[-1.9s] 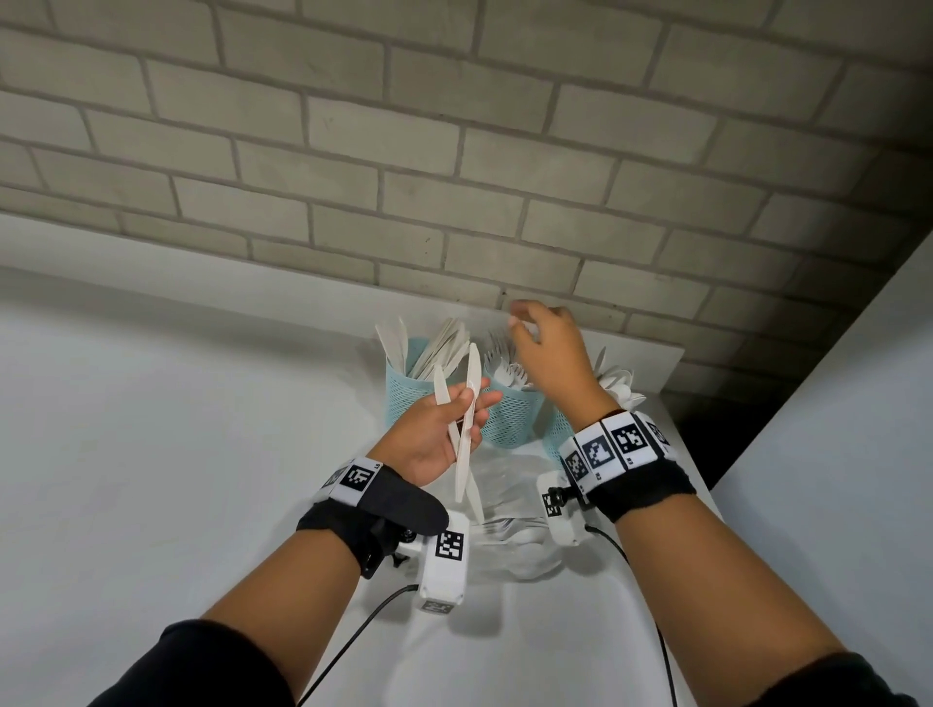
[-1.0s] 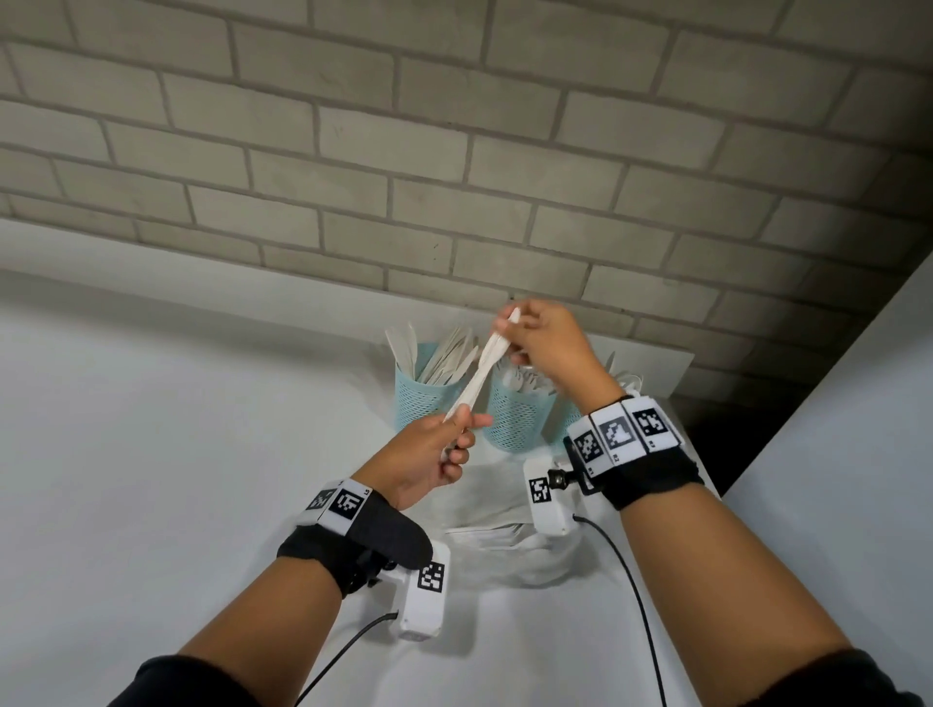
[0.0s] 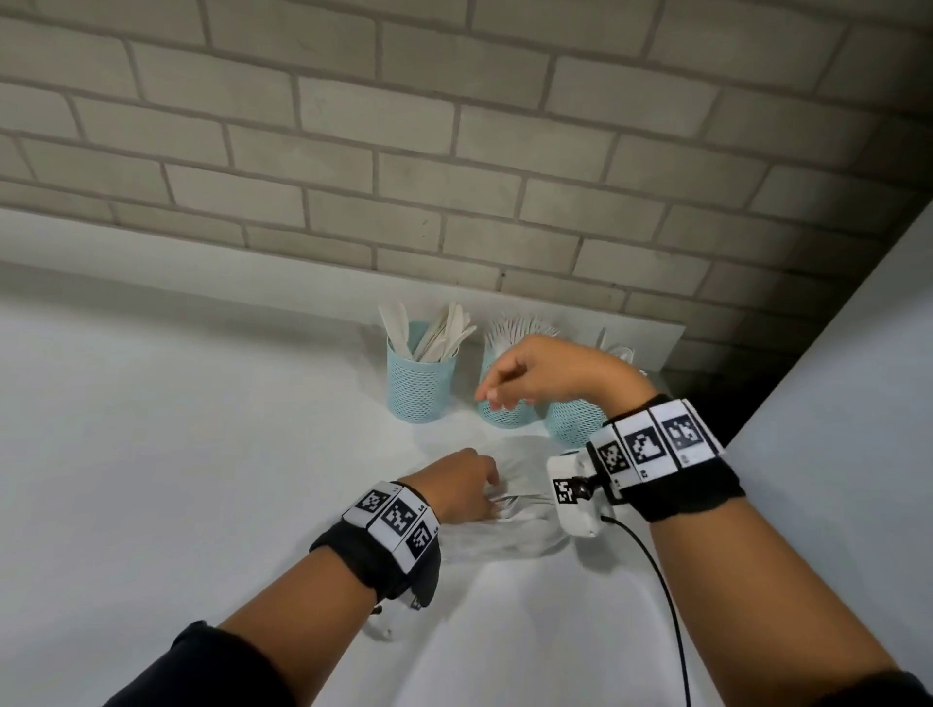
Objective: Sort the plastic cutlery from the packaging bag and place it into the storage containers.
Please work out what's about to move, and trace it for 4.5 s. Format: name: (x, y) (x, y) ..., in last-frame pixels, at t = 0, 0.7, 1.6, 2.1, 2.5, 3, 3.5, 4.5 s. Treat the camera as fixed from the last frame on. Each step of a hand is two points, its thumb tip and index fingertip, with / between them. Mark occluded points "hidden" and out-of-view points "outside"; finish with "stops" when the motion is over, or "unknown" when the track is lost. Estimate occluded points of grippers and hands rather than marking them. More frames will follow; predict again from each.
clear plastic bag: (503, 518) (524, 520) (516, 519) (518, 517) (519, 517) (518, 513) (510, 509) (507, 505)
bunch of white plastic spoons: hidden (512, 492) (492, 474) (501, 475) (497, 468) (504, 460) (507, 453) (496, 473)
left hand: (500, 502)/(495, 478) (490, 506)/(483, 477) (473, 492)/(462, 483) (472, 495)/(471, 474) (478, 485)/(469, 466) (487, 480)/(487, 444) (497, 469)/(492, 448) (483, 480)/(472, 466)
right hand: (489, 397)/(474, 398) (553, 476)/(512, 445) (547, 490)/(512, 448) (545, 486)/(514, 448) (546, 484)/(508, 449) (545, 475)/(514, 451) (539, 469)/(523, 463) (543, 477)/(515, 436)

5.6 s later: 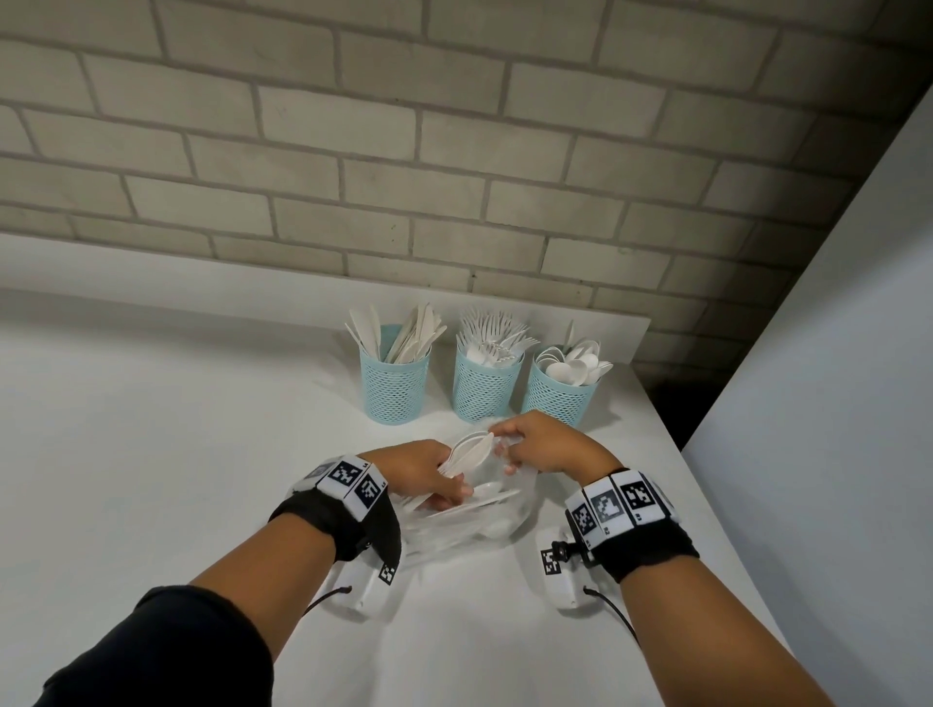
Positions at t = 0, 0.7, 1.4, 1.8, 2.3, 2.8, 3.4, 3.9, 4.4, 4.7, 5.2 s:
clear plastic bag: (474, 507) (477, 500) (469, 473) stops
bunch of white plastic spoons: (458, 464) (451, 460) (440, 415) (446, 403) (457, 386) (450, 378) (445, 402) (409, 401) (385, 401) (400, 396) (460, 406)
white plastic fork: hidden (466, 463) (469, 415) (576, 306) (511, 304) hidden hidden hidden hidden hidden hidden
pair of white plastic knives: hidden (448, 473) (452, 425) (459, 410) (475, 390) (470, 383) (476, 407) (477, 285) (402, 342) hidden hidden
left hand: (476, 488)/(460, 488) (465, 471)/(468, 467) (462, 417)/(465, 406) (466, 403)/(471, 393) (482, 383)/(484, 373) (475, 372)/(481, 361) (471, 397)/(474, 389) (419, 377)/(429, 384) (388, 383)/(404, 379) (407, 380)/(418, 371) (465, 385)/(489, 386)
right hand: (514, 461)/(487, 431) (505, 419)/(489, 415) (468, 394)/(482, 359) (594, 278)/(628, 255) (503, 299)/(509, 285) (493, 298)/(491, 294) (469, 369)/(473, 368) (483, 255)/(488, 247) (410, 310)/(389, 287) (398, 301)/(399, 288) (467, 365)/(468, 355)

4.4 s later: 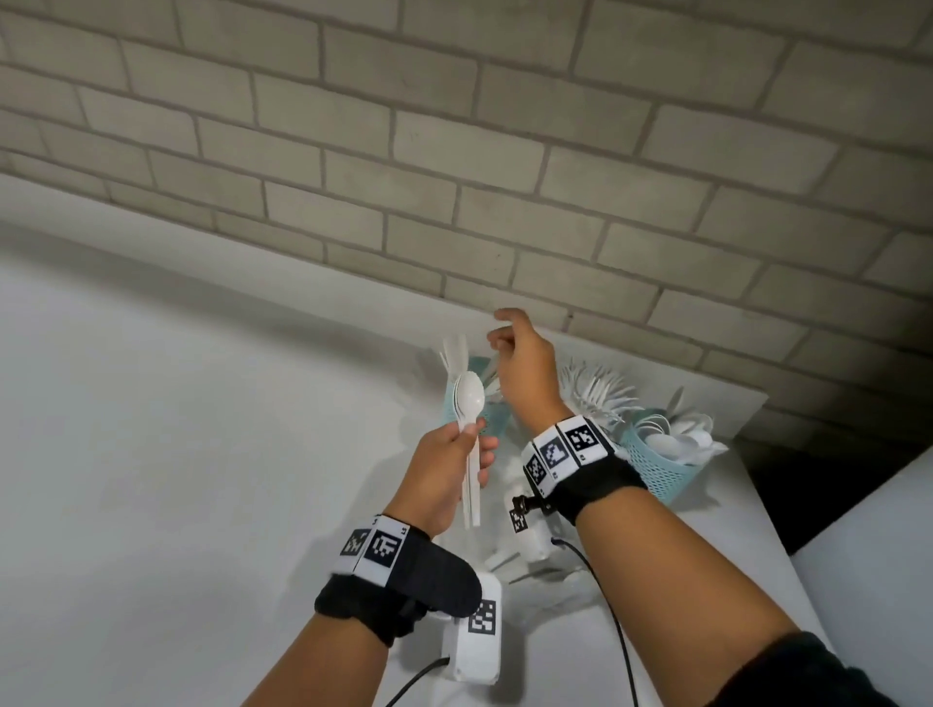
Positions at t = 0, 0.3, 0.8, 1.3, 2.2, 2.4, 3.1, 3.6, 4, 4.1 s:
clear plastic bag: (536, 580) (536, 580) (536, 580) (536, 580) (536, 580) (536, 580) (576, 592) (580, 601) (559, 581) (555, 581)
bunch of white plastic spoons: (469, 442) (487, 441) (552, 467) (572, 471) (654, 438) (651, 435) hidden hidden hidden hidden
pair of white plastic spoons: hidden hidden hidden hidden (557, 552) (558, 552) (546, 545) (557, 564) (539, 538) (537, 529)
left hand: (475, 423)/(492, 422) (496, 425)/(510, 418) (561, 446)/(587, 451) (579, 455)/(599, 473) (539, 568)/(519, 522) (538, 568)/(522, 528) (533, 555)/(515, 528) (533, 576)/(515, 564) (523, 551)/(511, 539) (522, 543)/(511, 529)
right hand: (507, 348)/(490, 321) (501, 341)/(504, 326) (565, 423)/(569, 413) (582, 416)/(584, 404) (666, 396)/(656, 401) (667, 401)/(657, 405) (573, 532)/(553, 518) (600, 546)/(564, 492) (609, 541)/(571, 498) (604, 540)/(573, 501)

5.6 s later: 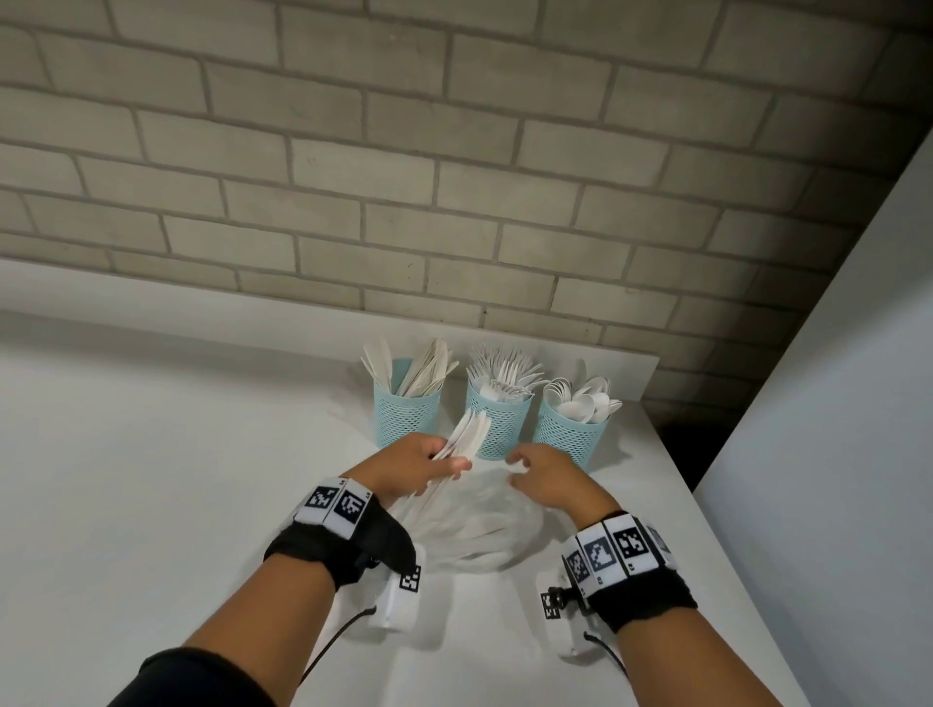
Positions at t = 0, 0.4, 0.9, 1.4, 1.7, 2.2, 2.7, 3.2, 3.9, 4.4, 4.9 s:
clear plastic bag: (478, 518) (471, 519) (471, 519) (471, 519) (471, 519) (471, 519) (471, 519) (471, 519) (471, 519) (471, 519) (490, 533)
pair of white plastic spoons: (443, 461) (436, 432) (408, 421) (386, 418) (382, 420) (417, 415) (458, 419) (510, 405) (565, 405) hidden hidden
pair of white plastic knives: (456, 459) (460, 447) (446, 419) (439, 322) (416, 369) hidden hidden hidden hidden hidden hidden
left hand: (468, 458)/(467, 471) (469, 426)/(471, 435) (439, 411)/(446, 413) (391, 387)/(414, 398) (400, 402)/(413, 396) (441, 395)/(456, 401) (469, 424)/(477, 406) (511, 419)/(508, 439) (477, 536)/(458, 508) (478, 551)/(456, 525) (480, 549)/(461, 537)
right hand: (510, 473)/(505, 462) (464, 401)/(468, 380) (449, 382)/(445, 367) (459, 290)/(463, 266) (426, 352)/(422, 351) (433, 364)/(431, 367) (441, 403)/(449, 400) (516, 386)/(508, 375) (580, 382)/(574, 383) (491, 456)/(475, 466) (525, 509)/(494, 499)

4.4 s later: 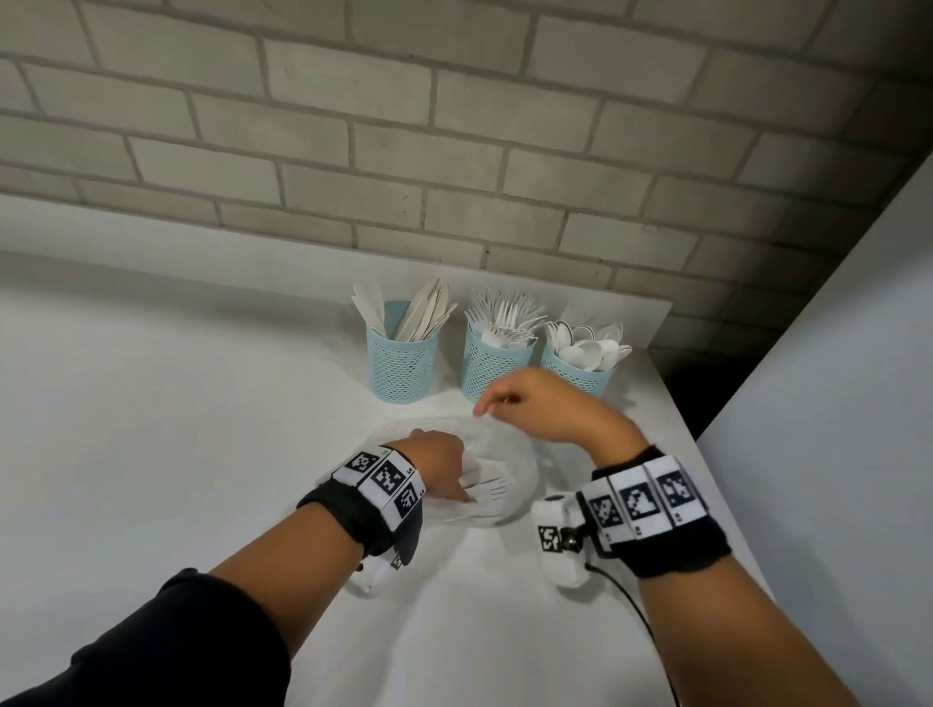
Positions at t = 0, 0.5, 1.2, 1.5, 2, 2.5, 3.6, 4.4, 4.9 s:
clear plastic bag: (481, 471) (487, 483) (472, 480) (472, 480) (463, 461) (465, 478) (456, 472) stops
white plastic fork: (484, 490) (489, 485) (479, 470) (466, 448) (448, 414) (433, 414) (401, 349) (539, 313) (526, 300)
white plastic knife: hidden hidden hidden (467, 467) (457, 431) (445, 413) (427, 298) hidden hidden
left hand: (475, 497)/(453, 471) (477, 496)/(458, 483) (461, 476)/(449, 473) (464, 470)/(455, 462) (460, 433)/(461, 435) (465, 405)/(468, 408) (390, 323)/(432, 341) (482, 382)/(497, 393) (470, 490)/(449, 460)
right hand: (490, 404)/(472, 414) (524, 457)/(492, 447) (529, 457)/(495, 448) (530, 466)/(501, 451) (494, 425)/(485, 397) (522, 466)/(502, 440) (425, 261)/(414, 268) (576, 253)/(560, 246) (549, 266)/(535, 250)

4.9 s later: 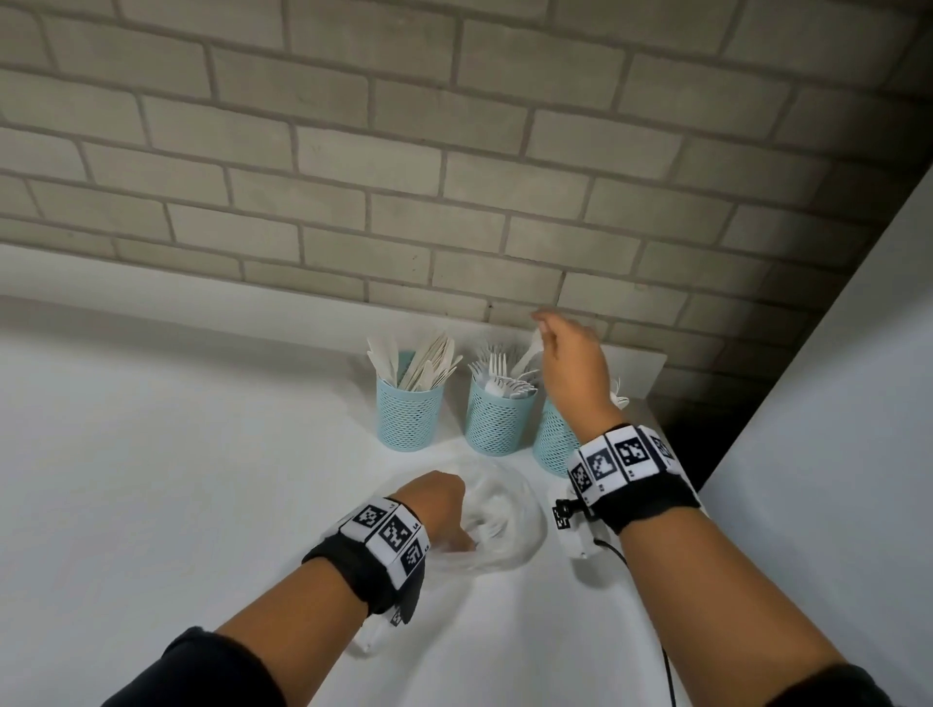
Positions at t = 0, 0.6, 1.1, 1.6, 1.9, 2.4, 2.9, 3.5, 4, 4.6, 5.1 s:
white plastic spoon: hidden hidden hidden (471, 506) (459, 481) (407, 408) (446, 453) (473, 453) (602, 356) hidden hidden
white plastic fork: hidden hidden hidden (486, 497) (489, 452) (400, 344) (458, 388) (455, 412) (458, 419) (480, 412) (562, 307)
white plastic knife: hidden hidden hidden hidden hidden (416, 389) (447, 421) (467, 426) (463, 441) (468, 445) (456, 433)
left hand: (474, 540)/(454, 509) (489, 536)/(483, 517) (472, 526)/(467, 508) (470, 519)/(460, 507) (470, 488)/(466, 495) (423, 388)/(434, 405) (465, 417)/(486, 417) (477, 426)/(491, 429) (462, 435)/(489, 434) (475, 420)/(501, 428) (459, 408)/(486, 421)
right hand: (549, 324)/(536, 309) (496, 489)/(486, 495) (535, 503)/(503, 488) (495, 483)/(514, 486) (499, 508)/(526, 468) (460, 561)/(495, 479) (484, 410)/(492, 390) (485, 397)/(480, 397) (662, 303)/(638, 313) (552, 329)/(563, 314) (608, 274)/(595, 271)

